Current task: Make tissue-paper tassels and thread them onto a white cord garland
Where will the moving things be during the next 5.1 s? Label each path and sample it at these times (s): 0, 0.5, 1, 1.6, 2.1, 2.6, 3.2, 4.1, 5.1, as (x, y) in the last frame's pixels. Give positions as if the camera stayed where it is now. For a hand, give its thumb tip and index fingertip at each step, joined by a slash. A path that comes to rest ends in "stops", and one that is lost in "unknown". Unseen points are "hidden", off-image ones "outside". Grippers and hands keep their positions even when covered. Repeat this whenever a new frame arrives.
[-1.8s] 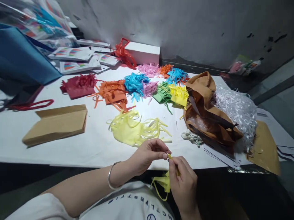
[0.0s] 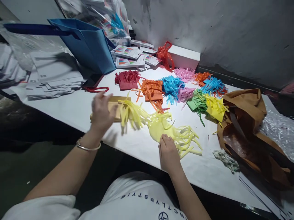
pale yellow tissue-paper tassel: (168, 131) (171, 146) (173, 147) (172, 145) (171, 147) (170, 147) (168, 150) (173, 151) (174, 152)
left hand: (120, 107)/(118, 100) (164, 143)/(166, 135) (165, 153)/(168, 155) (165, 138)/(161, 142) (165, 149)/(167, 151) (163, 140)/(159, 144) (165, 147)/(164, 150) (165, 144)/(163, 146) (169, 147)/(168, 150)
right hand: (162, 147)/(157, 139) (177, 164)/(171, 160) (179, 163)/(174, 160) (181, 148)/(180, 145) (173, 154)/(171, 152) (180, 146)/(180, 150) (172, 152)/(170, 153) (180, 152)/(180, 154) (178, 154)/(177, 155)

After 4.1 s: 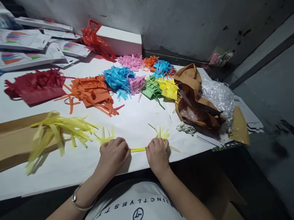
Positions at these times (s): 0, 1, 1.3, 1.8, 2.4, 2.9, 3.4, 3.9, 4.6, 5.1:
pale yellow tissue-paper tassel: (138, 150) (139, 150) (141, 150) (140, 154) (144, 173) (171, 158) (170, 157) (172, 158) (161, 168) (148, 171)
left hand: (128, 147)/(127, 150) (133, 148)/(134, 150) (133, 149)/(134, 152) (137, 156)/(139, 157) (151, 156)/(152, 158) (187, 117)/(188, 120) (184, 114)/(184, 117) (191, 117)/(191, 118) (161, 147)/(159, 139) (147, 156)/(148, 146)
right hand: (147, 146)/(148, 147) (146, 148)/(145, 150) (144, 148)/(143, 151) (143, 156)/(139, 157) (155, 159)/(152, 154) (186, 141)/(182, 146) (187, 140)/(183, 144) (187, 141)/(183, 144) (165, 150)/(163, 158) (152, 158)/(150, 162)

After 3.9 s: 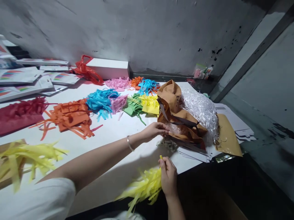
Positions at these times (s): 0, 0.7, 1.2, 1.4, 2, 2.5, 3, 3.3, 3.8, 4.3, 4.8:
pale yellow tissue-paper tassel: (147, 184) (125, 202) (109, 207) (103, 208) outside stops
folded stack of green fringed tissue: (134, 106) (134, 106) (134, 106) (134, 106) (134, 106) (135, 106) (120, 143) (118, 151) stops
left hand: (168, 133)/(168, 133) (117, 174)/(120, 164) (102, 187)/(107, 173) (97, 192)/(102, 183) (29, 126)/(35, 119) (129, 104)/(130, 106) (113, 133)/(117, 125) (111, 165)/(114, 153) (107, 165)/(111, 157) (108, 165)/(112, 159) (109, 172)/(114, 159)
right hand: (163, 160)/(159, 165) (125, 177)/(122, 188) (110, 190)/(109, 195) (102, 192)/(100, 201) (119, 165)/(117, 158) (121, 163)/(115, 160) (116, 163)/(109, 155) (123, 157)/(126, 154) (149, 148)/(149, 146) (168, 139)/(169, 144) (106, 172)/(103, 171)

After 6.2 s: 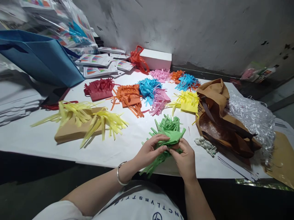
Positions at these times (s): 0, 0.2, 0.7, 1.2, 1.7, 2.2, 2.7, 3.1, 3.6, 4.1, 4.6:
folded stack of green fringed tissue: (167, 136) (167, 135) (168, 138) (168, 136) (170, 138) (156, 87) (178, 93) stops
light green fringed tissue sheets: hidden hidden hidden hidden hidden (196, 154) (190, 150) (189, 149) (175, 158) (187, 146) (159, 145)
left hand: (167, 147)/(171, 140) (168, 145)/(170, 140) (164, 140)/(167, 138) (162, 142)/(169, 136) (164, 146)/(170, 146) (150, 60)/(149, 61) (183, 101)/(181, 97) (192, 145)/(191, 142) (168, 149)/(188, 172) (152, 151)/(148, 152) (151, 161)/(156, 156)
right hand: (168, 146)/(170, 150) (167, 146)/(170, 152) (177, 144)/(176, 147) (180, 142)/(175, 137) (186, 138)/(182, 136) (215, 161)/(213, 156) (209, 157)/(208, 151) (200, 164)/(196, 157) (191, 149)/(186, 138) (203, 151)/(196, 141) (175, 158)/(169, 153)

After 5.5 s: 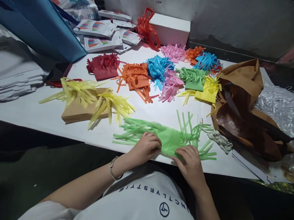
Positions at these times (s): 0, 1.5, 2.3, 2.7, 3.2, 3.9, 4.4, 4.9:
light green fringed tissue sheets: (167, 140) (168, 148) stops
green tissue-paper tassel: (168, 150) (170, 137) (170, 136) (168, 137) (170, 137) (167, 138) (172, 139) (171, 138)
left hand: (160, 149)/(160, 151) (167, 136)/(169, 132) (163, 131)/(159, 133) (164, 136)/(164, 138) (162, 133)/(160, 135) (165, 136)/(164, 138) (163, 135)/(162, 137) (167, 136)/(165, 138)
right hand: (174, 155)/(174, 154) (174, 140)/(171, 139) (179, 135)/(180, 134) (169, 139)/(168, 138) (180, 139)/(180, 141) (169, 139)/(168, 141) (181, 140)/(180, 142) (174, 141)/(172, 140)

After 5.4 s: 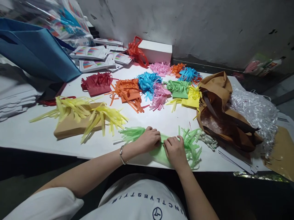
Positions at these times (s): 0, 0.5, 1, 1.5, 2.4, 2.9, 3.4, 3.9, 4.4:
green tissue-paper tassel: (162, 143) (179, 146) (207, 168) (195, 172) (213, 180) (214, 174) (184, 173) (175, 170) (159, 166)
left hand: (158, 142)/(158, 143) (160, 146)/(164, 135) (195, 163)/(202, 164) (209, 159)/(201, 163) (218, 127)/(218, 129) (222, 149)/(215, 149) (191, 155)/(187, 158) (180, 157)/(178, 159) (143, 147)/(144, 151)
right hand: (165, 143)/(164, 144) (207, 140)/(204, 139) (224, 181)/(212, 171) (204, 164)/(205, 156) (229, 171)/(220, 170) (225, 166)/(218, 165) (192, 161)/(187, 166) (181, 162)/(177, 164) (163, 163)/(160, 154)

